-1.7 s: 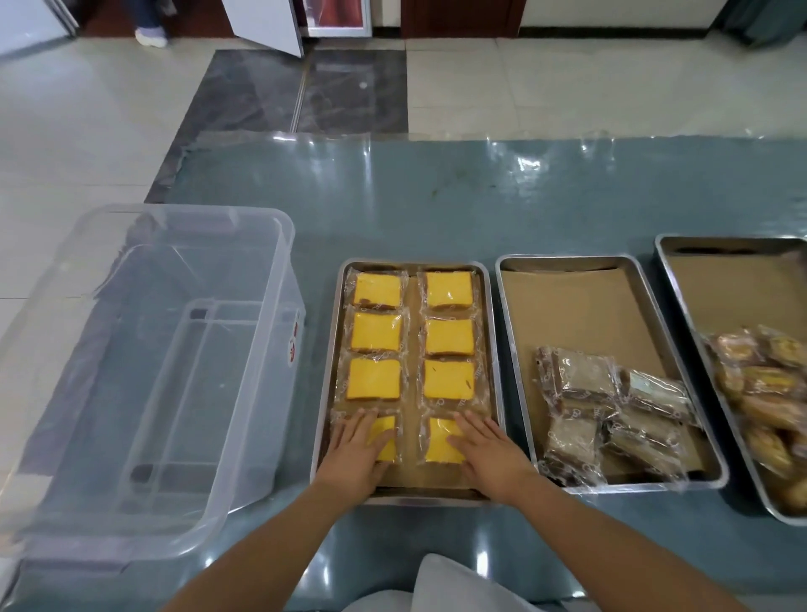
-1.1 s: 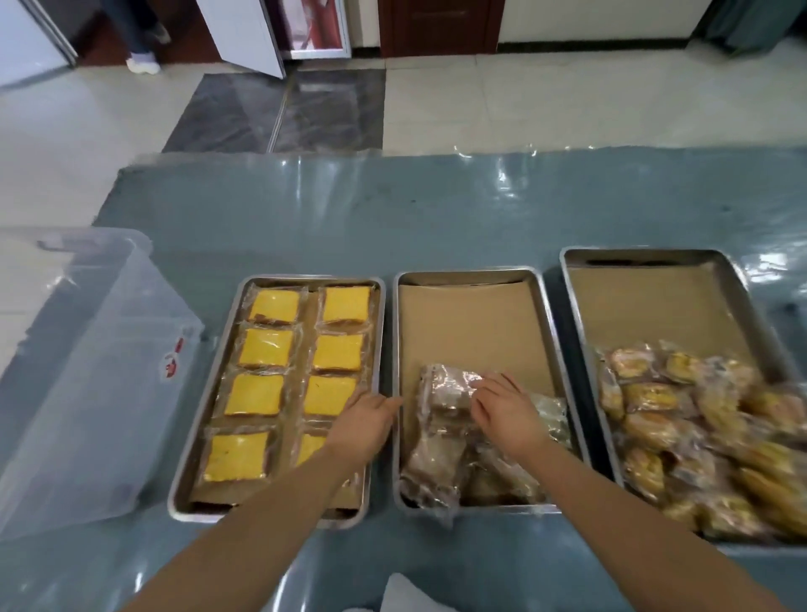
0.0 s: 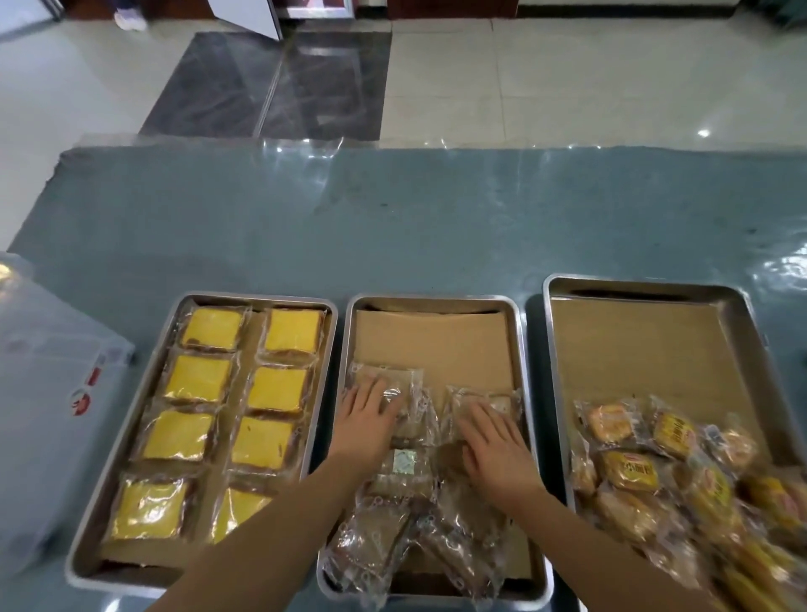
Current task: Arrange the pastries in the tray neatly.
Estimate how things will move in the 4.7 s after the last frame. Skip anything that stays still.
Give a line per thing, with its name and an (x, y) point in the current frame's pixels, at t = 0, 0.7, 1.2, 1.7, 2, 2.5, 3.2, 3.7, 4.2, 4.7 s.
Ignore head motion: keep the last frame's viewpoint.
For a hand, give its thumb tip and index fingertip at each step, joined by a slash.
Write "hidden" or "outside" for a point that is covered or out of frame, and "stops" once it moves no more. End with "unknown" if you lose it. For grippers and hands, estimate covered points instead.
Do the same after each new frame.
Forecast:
wrapped brown square pastry: (388, 394) (389, 336) stops
wrapped brown square pastry: (485, 411) (480, 340) (475, 334) stops
wrapped brown square pastry: (416, 427) (416, 427) (406, 417) (408, 418) (407, 405) (400, 429) (390, 380) stops
wrapped brown square pastry: (469, 507) (469, 507) (469, 507) (464, 503) (479, 489) (485, 472) (474, 378) (466, 406) stops
wrapped brown square pastry: (401, 469) (401, 469) (401, 469) (401, 469) (401, 469) (401, 469) (401, 469) (405, 458) (426, 483) (415, 443)
wrapped brown square pastry: (456, 555) (456, 555) (456, 555) (456, 555) (456, 555) (456, 555) (456, 555) (447, 532) (464, 515) (486, 499)
left hand: (383, 421)/(401, 385) (407, 365)/(407, 334) (390, 432)/(403, 399) (372, 440)/(396, 385) (373, 439)/(405, 397) (402, 468)/(409, 428) (383, 414)/(400, 387) (403, 492)/(410, 454) (419, 482)/(430, 467) (412, 486)/(432, 444)
right hand: (464, 444)/(458, 410) (453, 379)/(461, 342) (451, 385)/(447, 364) (458, 548)/(459, 486) (481, 521)/(472, 478) (466, 520)/(471, 473) (466, 415)/(468, 383) (444, 522)/(447, 475) (483, 561)/(470, 516) (472, 561)/(469, 506)

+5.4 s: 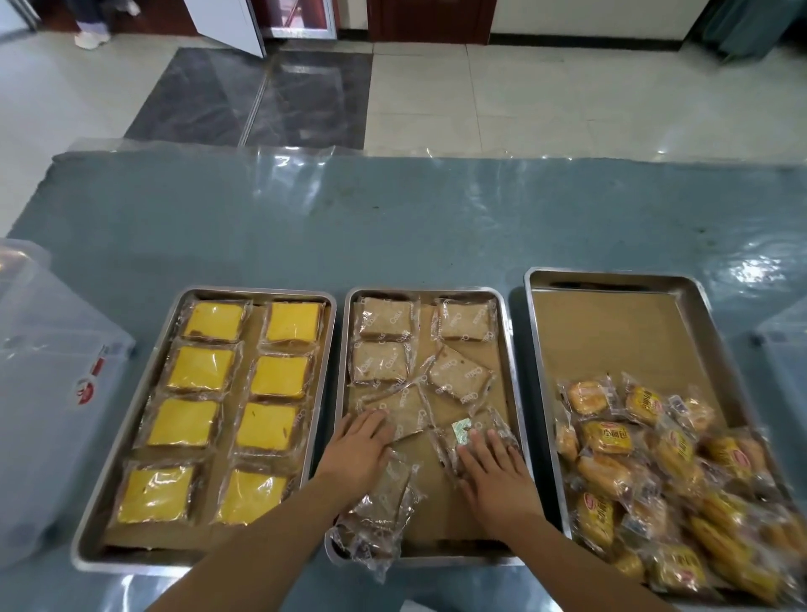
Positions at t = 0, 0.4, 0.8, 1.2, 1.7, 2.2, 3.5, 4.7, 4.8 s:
wrapped brown square pastry: (472, 439) (476, 444) (477, 459) (461, 447) (441, 428) (445, 440) (460, 423) stops
wrapped brown square pastry: (383, 492) (383, 492) (383, 492) (383, 492) (383, 492) (383, 492) (382, 494) (468, 505) (464, 507)
wrapped brown square pastry: (371, 540) (371, 540) (371, 540) (371, 540) (371, 540) (371, 540) (372, 538) (395, 498) (403, 502)
left hand: (387, 444)/(392, 418) (386, 448)/(404, 401) (364, 453)/(392, 413) (357, 447)/(382, 410) (362, 439)/(383, 410) (361, 439)/(381, 411) (350, 491)/(370, 467) (409, 550)/(390, 479) (400, 555)/(399, 480)
right hand: (462, 474)/(462, 436) (485, 504)/(468, 440) (485, 520)/(470, 457) (462, 494)/(446, 439) (448, 439)/(452, 436) (446, 478)/(445, 436) (413, 508)/(406, 494) (480, 530)/(466, 504) (469, 531)/(462, 508)

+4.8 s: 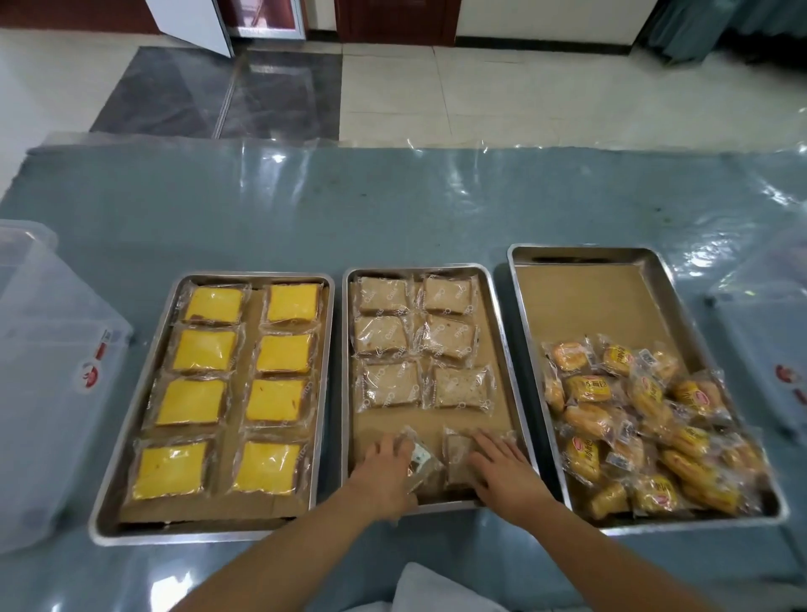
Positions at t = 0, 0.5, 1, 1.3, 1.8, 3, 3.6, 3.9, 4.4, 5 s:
wrapped brown square pastry: (411, 459) (407, 447) (391, 453) stops
wrapped small yellow bun: (570, 357) (570, 357) (570, 357) (570, 357) (570, 357) (565, 325) (548, 297) (541, 276) stops
wrapped small yellow bun: (618, 358) (618, 358) (618, 358) (618, 358) (626, 358) (600, 327) (596, 309) (584, 278) (590, 273) (590, 273)
wrapped small yellow bun: (661, 363) (661, 363) (661, 363) (661, 363) (661, 363) (661, 363) (661, 363) (661, 363) (661, 363) (657, 307)
left hand: (413, 503)/(406, 439) (401, 453)/(402, 413) (438, 452)/(448, 441) (535, 430)/(537, 425) (591, 387)/(581, 384) (573, 336)/(562, 325) (565, 330)/(559, 308) (558, 310)/(555, 281) (586, 354)/(576, 318) (583, 371)/(577, 322)
right hand: (474, 476)/(465, 459) (497, 472)/(505, 485) (543, 446)/(548, 454) (623, 428)/(623, 429) (659, 374)/(645, 375) (604, 335)/(610, 318) (615, 330)/(600, 305) (595, 296)/(587, 273) (643, 327)/(627, 317) (659, 311)/(652, 307)

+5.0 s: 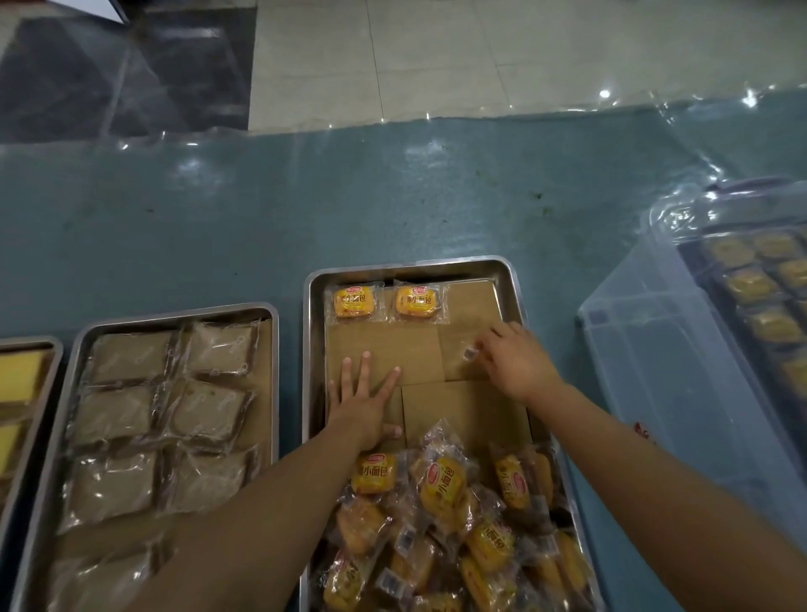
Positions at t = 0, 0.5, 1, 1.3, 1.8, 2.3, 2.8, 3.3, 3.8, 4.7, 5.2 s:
wrapped small yellow bun: (482, 351) (478, 333) (469, 343) (479, 310) (475, 294) stops
wrapped small yellow bun: (373, 473) (373, 473) (373, 473) (373, 473) (373, 473) (378, 468) (372, 428) (365, 361) (351, 341) stops
wrapped small yellow bun: (443, 483) (443, 483) (443, 483) (443, 483) (443, 483) (442, 488) (435, 478) (432, 388) (421, 350) (427, 338) (427, 338)
wrapped small yellow bun: (326, 490) (326, 490) (326, 490) (326, 490) (326, 490) (326, 490) (326, 490) (326, 490) (326, 490) (333, 476) (437, 408)
left hand: (396, 435)/(395, 368) (396, 435)/(396, 369) (396, 434)/(395, 368) (396, 434)/(394, 368) (397, 431)/(396, 367) (387, 482)/(382, 462) (349, 452)/(370, 405) (352, 408)/(369, 357) (368, 382)/(375, 339) (328, 461)/(327, 457) (404, 427)/(415, 399)
right hand: (483, 357)/(478, 349) (479, 372)/(466, 343) (470, 364)/(468, 339) (487, 322)/(491, 306) (453, 367)/(457, 379) (450, 487)/(421, 467) (443, 467)/(432, 452) (450, 390)/(447, 370) (411, 365)/(426, 333) (428, 423)/(433, 438) (460, 421)/(450, 414)

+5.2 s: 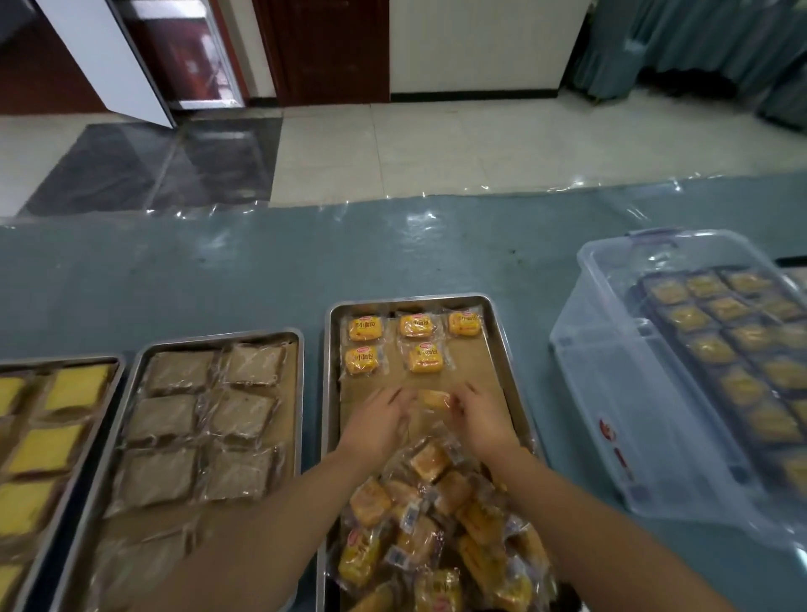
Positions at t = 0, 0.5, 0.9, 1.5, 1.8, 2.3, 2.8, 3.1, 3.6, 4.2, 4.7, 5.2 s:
wrapped small yellow bun: (434, 400) (480, 402) (473, 384) (463, 386) (469, 388) (470, 350) stops
wrapped small yellow bun: (431, 459) (431, 459) (431, 459) (431, 459) (431, 459) (431, 459) (427, 464) (426, 459) (435, 402) (434, 405) (429, 399) (429, 394)
wrapped small yellow bun: (369, 501) (369, 501) (369, 501) (369, 501) (369, 501) (369, 501) (369, 501) (376, 508) (366, 487) (380, 431) (380, 428) (385, 438)
left hand: (408, 413)/(416, 392) (373, 463)/(386, 415) (387, 451)/(388, 413) (391, 450)/(387, 415) (385, 443)/(388, 415) (379, 446)/(388, 415) (373, 467)/(386, 440) (371, 520)/(399, 475) (365, 498)/(364, 480) (371, 453)/(381, 419) (375, 445)/(381, 419) (382, 464)/(400, 431)
right hand: (453, 412)/(444, 405) (493, 439)/(477, 406) (460, 398)/(467, 401) (457, 399)/(460, 400) (473, 415)/(467, 387) (476, 365)/(469, 355) (432, 465)/(413, 438) (436, 463)/(412, 426) (456, 454)/(438, 435) (446, 436)/(438, 427) (439, 426)/(425, 405) (457, 422)/(431, 399)

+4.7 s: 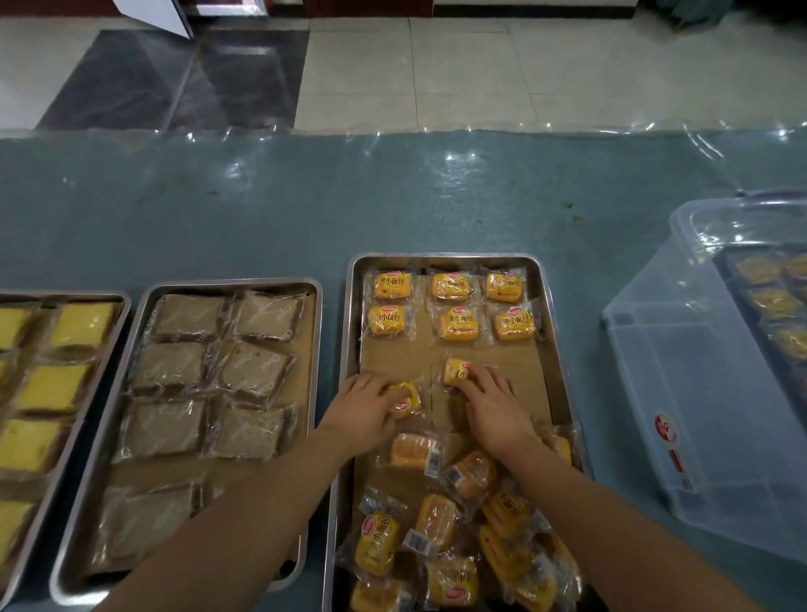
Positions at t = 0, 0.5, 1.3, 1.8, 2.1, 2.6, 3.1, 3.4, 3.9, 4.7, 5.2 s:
wrapped small yellow bun: (402, 399) (407, 409) (391, 358) stops
wrapped small yellow bun: (415, 450) (415, 450) (404, 412) (402, 410) (406, 410) (400, 402) (392, 403) stops
wrapped small yellow bun: (534, 461) (534, 461) (534, 461) (534, 461) (529, 460) (530, 459) (523, 381) (523, 382) (525, 370) stops
wrapped small yellow bun: (560, 449) (560, 449) (560, 449) (560, 449) (560, 449) (560, 449) (560, 449) (560, 449) (555, 458) (526, 448) (513, 422)
wrapped small yellow bun: (472, 474) (472, 474) (472, 474) (472, 474) (472, 474) (472, 474) (472, 474) (472, 474) (472, 474) (476, 467) (459, 446)
left hand: (396, 418)/(404, 388) (402, 439)/(424, 404) (370, 368)/(372, 364) (380, 435)/(390, 414) (391, 442)/(416, 410) (404, 438)/(417, 406) (421, 417)/(431, 384) (464, 414)/(483, 374) (461, 431)/(479, 415) (468, 480)/(471, 446) (447, 438)/(456, 422)
right hand: (468, 403)/(455, 378) (488, 400)/(461, 372) (413, 427)/(410, 409) (453, 449)/(442, 437) (550, 427)/(545, 417) (528, 452)/(542, 441) (539, 377)/(526, 374) (523, 399)/(516, 390) (552, 416)/(554, 402) (533, 461)/(523, 456) (541, 441)/(538, 407)

